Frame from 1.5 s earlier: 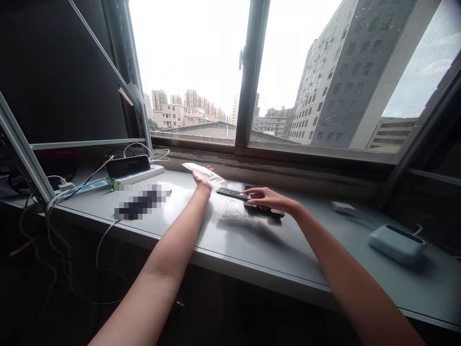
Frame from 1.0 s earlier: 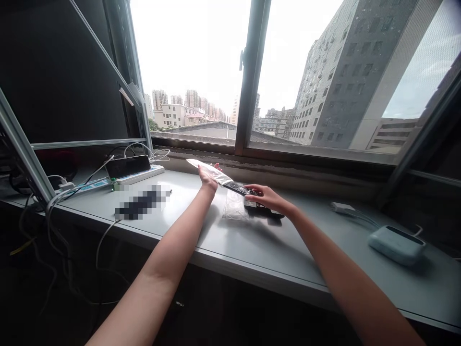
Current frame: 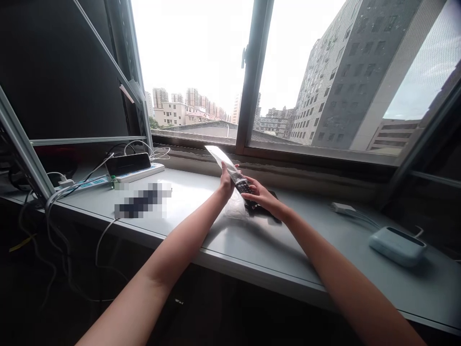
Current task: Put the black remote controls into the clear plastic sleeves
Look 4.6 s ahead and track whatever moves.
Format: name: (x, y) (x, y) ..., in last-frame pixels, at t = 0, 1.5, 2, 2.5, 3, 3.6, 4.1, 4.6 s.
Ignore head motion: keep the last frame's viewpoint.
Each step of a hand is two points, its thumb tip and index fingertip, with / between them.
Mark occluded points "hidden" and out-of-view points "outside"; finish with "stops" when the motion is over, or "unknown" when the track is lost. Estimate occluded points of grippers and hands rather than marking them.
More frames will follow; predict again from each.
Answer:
black remote control: (243, 186) (238, 183) (241, 183) (237, 184) (240, 183) (249, 186) (228, 182) (220, 186)
clear plastic sleeve: (224, 162) (232, 176) (238, 178) (234, 181) (238, 182) (247, 184) (226, 181) (219, 185)
left hand: (220, 161)/(238, 164) (219, 163)/(234, 162) (221, 163)/(239, 161) (214, 166)/(229, 161) (224, 167)/(234, 167) (243, 174)/(249, 179) (219, 173)/(222, 173) unknown
right hand: (241, 195)/(243, 177) (242, 200)/(240, 176) (246, 198)/(239, 180) (242, 199)/(238, 177) (247, 192)/(244, 183) (256, 190)/(251, 190) (250, 193)/(241, 194) (234, 207)/(228, 195)

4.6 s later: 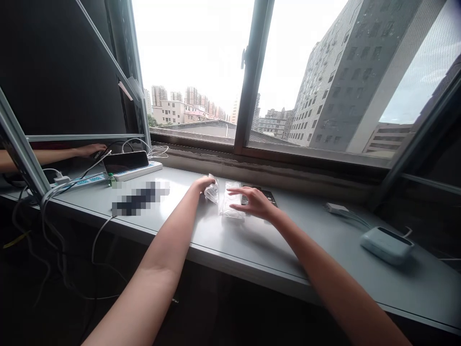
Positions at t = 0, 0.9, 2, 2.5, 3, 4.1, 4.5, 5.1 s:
black remote control: (218, 185) (205, 191) stops
clear plastic sleeve: (217, 184) (206, 191) stops
clear plastic sleeve: (233, 197) (250, 182) (239, 173) (245, 176) (245, 179) (230, 179) stops
right hand: (231, 206)/(226, 194) (256, 181)/(254, 182) (251, 189)/(247, 183) (249, 187)/(249, 181) (253, 188)/(249, 173) (254, 193)/(241, 178) stops

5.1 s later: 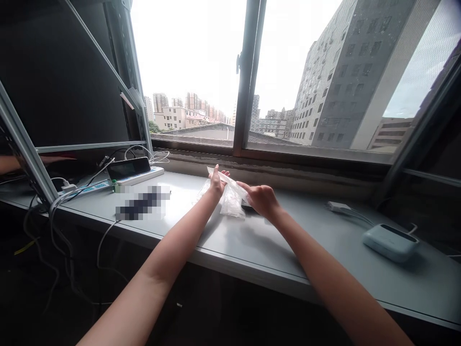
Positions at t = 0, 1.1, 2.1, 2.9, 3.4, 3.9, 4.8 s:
clear plastic sleeve: (228, 182) (240, 178) (241, 170) (239, 173) (237, 178) (238, 180) (226, 177)
left hand: (216, 165)/(214, 168) (241, 166)/(252, 174) (236, 161)/(246, 167) (236, 162)/(242, 165) (230, 162)/(238, 165) (233, 166)/(243, 171) unknown
right hand: (251, 194)/(239, 183) (254, 188)/(248, 171) (255, 185)/(255, 166) (255, 188)/(251, 167) (254, 191)/(246, 172) (253, 191)/(247, 172) (262, 198)/(264, 196)

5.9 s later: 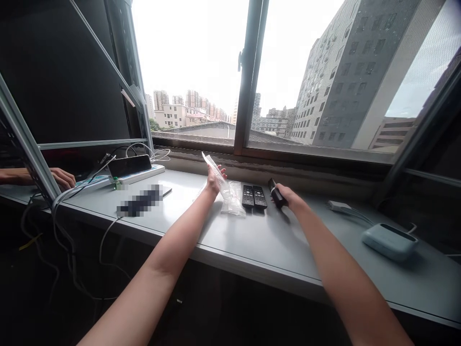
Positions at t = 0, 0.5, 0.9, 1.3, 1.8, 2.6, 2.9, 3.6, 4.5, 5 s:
black remote control: (281, 194) (287, 185) (289, 174) (284, 175) (294, 169) (293, 162) (290, 170) (278, 174) (271, 172) (252, 172)

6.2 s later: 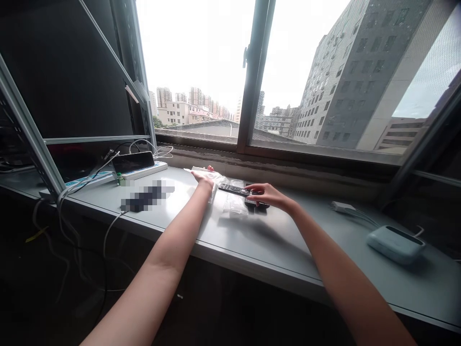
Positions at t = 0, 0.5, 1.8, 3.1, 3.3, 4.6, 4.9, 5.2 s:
black remote control: (236, 189) (237, 187) (245, 182) (247, 183) (244, 181) (239, 175) (241, 174) (244, 174)
clear plastic sleeve: (207, 176) (212, 175) (231, 174) (236, 171) (229, 170) (227, 163) (233, 163) (239, 164)
left hand: (191, 172)/(202, 166) (197, 170)/(210, 165) (235, 167)/(241, 168) (239, 166)/(250, 171) (231, 161)/(245, 167) (218, 156)/(236, 154) (229, 156)/(245, 156) (235, 160)/(252, 162)
right hand: (246, 200)/(244, 191) (245, 196)/(245, 189) (245, 192)/(246, 178) (244, 189)/(245, 173) (247, 186)/(244, 172) (245, 186)/(245, 173) (242, 188)/(251, 169) (245, 185)/(249, 165)

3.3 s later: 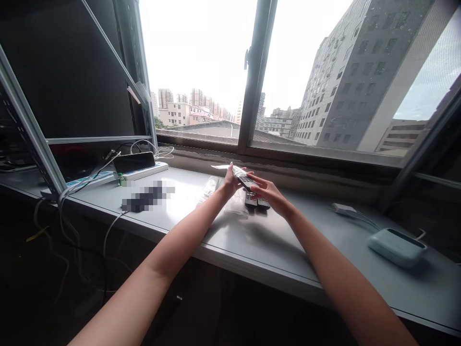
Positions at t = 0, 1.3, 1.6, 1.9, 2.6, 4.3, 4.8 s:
clear plastic sleeve: (229, 171) (228, 164) (234, 164) (239, 165) (236, 178) (246, 183) hidden
left hand: (232, 162)/(245, 168) (219, 157)/(236, 155) (230, 156)/(245, 157) (236, 161)/(252, 163) (222, 162)/(234, 161) (242, 176)/(245, 178) unknown
right hand: (247, 187)/(244, 173) (245, 187)/(245, 174) (242, 189)/(251, 170) (245, 186)/(249, 166) (245, 194)/(242, 173) (251, 189)/(248, 182) (247, 199)/(235, 192)

